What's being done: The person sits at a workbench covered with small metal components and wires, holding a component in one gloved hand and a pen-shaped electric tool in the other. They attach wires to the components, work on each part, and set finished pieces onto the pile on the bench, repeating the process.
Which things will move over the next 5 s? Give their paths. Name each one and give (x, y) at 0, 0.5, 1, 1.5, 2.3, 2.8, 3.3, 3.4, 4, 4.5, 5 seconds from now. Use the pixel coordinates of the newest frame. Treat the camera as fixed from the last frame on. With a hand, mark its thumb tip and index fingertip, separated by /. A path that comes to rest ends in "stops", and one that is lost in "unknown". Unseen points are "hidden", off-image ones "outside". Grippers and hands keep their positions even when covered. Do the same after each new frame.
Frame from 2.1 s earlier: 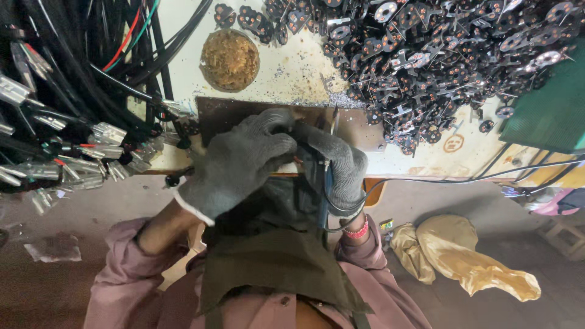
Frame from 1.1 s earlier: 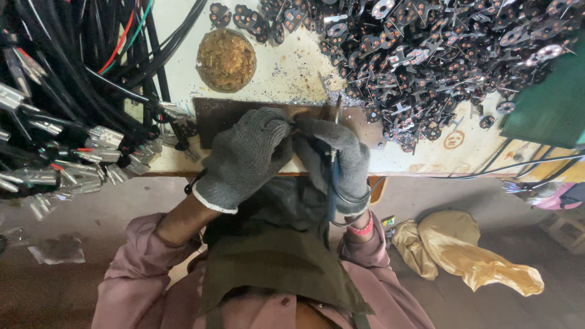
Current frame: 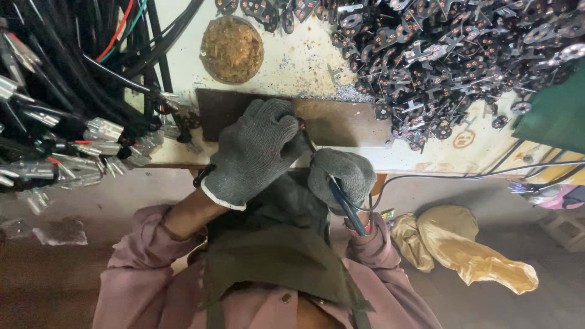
blue-handled soldering iron: (333, 183) (335, 183) (342, 179) (336, 179) (392, 221) (350, 146) (347, 132) (340, 132) (349, 172) (322, 164) (334, 130)
black cable with red and green wires: (205, 174) (205, 173) (205, 174) (204, 173) hidden hidden hidden hidden hidden hidden (324, 140)
small round black contact plate: (300, 123) (301, 125) (300, 126) (300, 124) (272, 121) (276, 121) (275, 112) (277, 114) (289, 123) hidden hidden
left hand: (299, 141)/(291, 130) (297, 136)/(292, 127) (296, 144)/(292, 133) (294, 141)/(290, 130) (274, 131)/(269, 126) (271, 126)/(267, 126) (274, 122)/(265, 113) (274, 119)/(265, 110) (286, 132)/(277, 128) (291, 139)/(289, 125) (294, 149)/(310, 113)
right hand: (312, 173)/(322, 165) (314, 171)/(323, 165) (317, 167)/(325, 161) (317, 168)/(325, 160) (352, 175)/(368, 166) (327, 99)/(336, 92) (324, 112)/(330, 101) (317, 113)/(319, 101) (331, 155)/(334, 136) (315, 148)/(314, 134) (325, 86)/(345, 71)

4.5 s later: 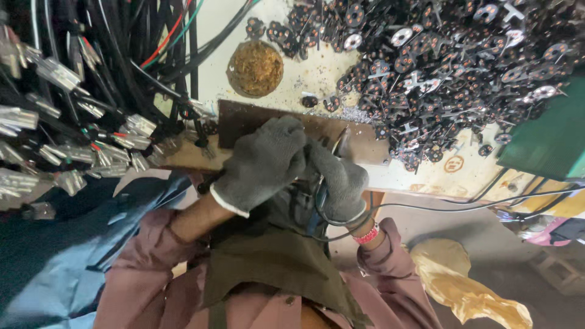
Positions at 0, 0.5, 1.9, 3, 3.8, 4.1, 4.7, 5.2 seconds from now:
blue-handled soldering iron: (324, 181) (337, 148) (396, 187) (346, 181) (344, 197) (321, 197) (346, 184) (355, 177)
black cable with red and green wires: hidden hidden (297, 174) (297, 163) (297, 163) (275, 163) (293, 170) (222, 95)
small round black contact plate: (332, 103) (332, 103) (332, 103) (332, 103) (332, 103) (332, 103) (332, 103) (330, 138)
left hand: (297, 154)/(297, 141) (305, 159)/(322, 127) (292, 181)/(299, 158) (285, 169)/(288, 160) (287, 181)/(292, 163) (280, 170)/(281, 159) (290, 175)/(291, 169) (247, 89)/(239, 92)
right hand: (317, 166)/(318, 153) (331, 109)/(349, 97) (365, 144)/(369, 147) (308, 168)/(334, 152) (305, 176)/(334, 159) (294, 182)/(318, 160) (308, 173)/(334, 155) (326, 153)/(354, 147)

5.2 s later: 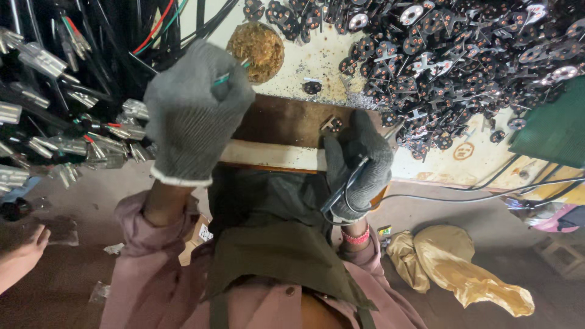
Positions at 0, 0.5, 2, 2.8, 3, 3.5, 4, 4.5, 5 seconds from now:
blue-handled soldering iron: (360, 166) (358, 174) (330, 189) (346, 184) (339, 184) (334, 183) (335, 182) (335, 181) (348, 166)
black cable with red and green wires: (219, 81) (282, 142) (209, 172) (209, 173) (209, 172) (210, 172) (210, 171) (209, 171) (200, 172)
small round black contact plate: (334, 125) (306, 125) (303, 124) (305, 123) (304, 123) (304, 125) (304, 124) (303, 124) (297, 128)
left hand: (245, 74)/(237, 78) (291, 139)/(288, 132) (299, 135)/(293, 136) (300, 136)/(296, 133) (301, 134)/(294, 135) (298, 139)/(294, 139) (298, 137)/(293, 138) (298, 139)/(293, 138) (289, 143)/(287, 137)
right hand: (329, 141)/(359, 135) (314, 161)/(335, 141) (328, 169)/(331, 163) (324, 171)/(330, 159) (323, 177)/(330, 161) (324, 175)/(325, 163) (317, 176)/(325, 161) (318, 169)/(323, 159) (342, 168)/(337, 160)

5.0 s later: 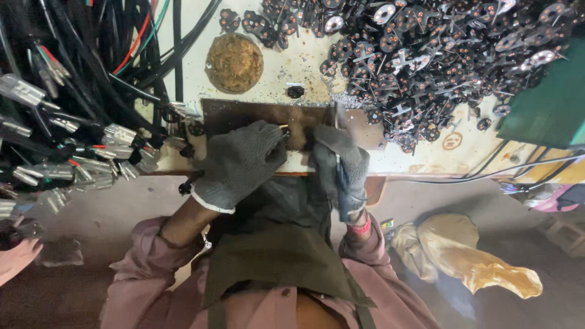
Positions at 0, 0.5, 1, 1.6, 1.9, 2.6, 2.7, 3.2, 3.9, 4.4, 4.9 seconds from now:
blue-handled soldering iron: (339, 164) (333, 168) (339, 166) (337, 169) (323, 173) (340, 166) (343, 168) (341, 167) (341, 162) (348, 166) (353, 164)
black cable with red and green wires: (191, 183) (190, 182) (194, 182) (280, 145) (276, 141) (269, 154) (281, 155) (277, 152) (270, 144) (288, 146) (202, 78)
small round black contact plate: (284, 132) (283, 132) (288, 132) (289, 132) (284, 133) (272, 121) (279, 126) (275, 115) (269, 110) (286, 121) (180, 27)
left hand: (277, 147)/(275, 142) (280, 143)/(278, 136) (284, 146)/(279, 143) (287, 146)/(278, 137) (271, 142)/(268, 139) (280, 158)/(283, 151) (284, 159)/(286, 157) (278, 151)/(277, 144) (279, 147)/(277, 139) (291, 151)/(291, 149) (207, 71)/(204, 76)
right hand: (333, 167)/(328, 159) (316, 149)/(316, 139) (334, 171)/(326, 151) (328, 171)/(324, 140) (303, 157)/(306, 143) (300, 158)/(332, 136) (302, 156)/(334, 133) (303, 153)/(329, 132) (313, 147)/(324, 127) (310, 152)/(340, 136) (320, 147)/(346, 140)

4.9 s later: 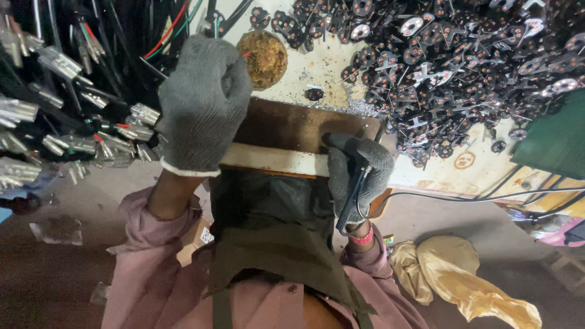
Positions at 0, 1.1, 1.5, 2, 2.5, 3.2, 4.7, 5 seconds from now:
blue-handled soldering iron: (364, 174) (337, 172) (330, 172) (334, 170) (344, 168) (332, 197) stops
black cable with red and green wires: (229, 73) (291, 153) (298, 146) (298, 150) (294, 149) (215, 174) stops
small round black contact plate: (215, 22) (306, 131) (307, 136) (308, 130) (310, 136) stops
left hand: (234, 67)/(231, 71) (288, 154)/(297, 140) (296, 147)/(293, 142) (302, 144)/(299, 140) (301, 145)/(297, 137) (303, 157)/(302, 145) (305, 158)/(301, 144) (306, 164)/(300, 146)
right hand: (332, 153)/(359, 149) (310, 149)/(321, 137) (303, 158)/(319, 135) (306, 154)/(322, 134) (327, 163)/(335, 146) (314, 184)/(324, 176) (313, 187)/(321, 180) (314, 182)/(324, 177)

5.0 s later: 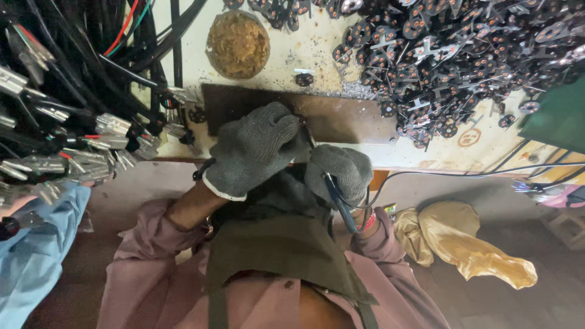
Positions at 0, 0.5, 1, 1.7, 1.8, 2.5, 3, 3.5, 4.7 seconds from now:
blue-handled soldering iron: (328, 179) (332, 183) (356, 185) (364, 170) (341, 146) (370, 151) (354, 167) (364, 154) (351, 164)
black cable with red and green wires: (203, 170) (205, 169) (250, 135) (259, 129) (260, 128) (179, 174) (261, 131) (181, 177) (251, 139)
small round black contact plate: (301, 122) (304, 129) (265, 116) (273, 111) (273, 111) (274, 109) (274, 113) (274, 113) (289, 113)
small round black contact plate: (303, 79) (303, 79) (303, 79) (303, 79) (318, 110) hidden hidden hidden (329, 99)
left hand: (300, 150)/(292, 131) (297, 141)/(289, 134) (265, 121)/(260, 122) (269, 118)/(261, 123) (269, 119)/(261, 125) (271, 114)/(262, 122) (267, 122)/(264, 121) (271, 124)/(263, 127) (252, 148)/(252, 125)
right hand: (310, 167)/(320, 162) (314, 167)/(324, 158) (340, 145)/(337, 131) (325, 133)/(347, 120) (312, 124)/(337, 110) (324, 125)/(342, 112) (340, 135)/(345, 120) (346, 127)/(353, 110) (337, 135)/(336, 134)

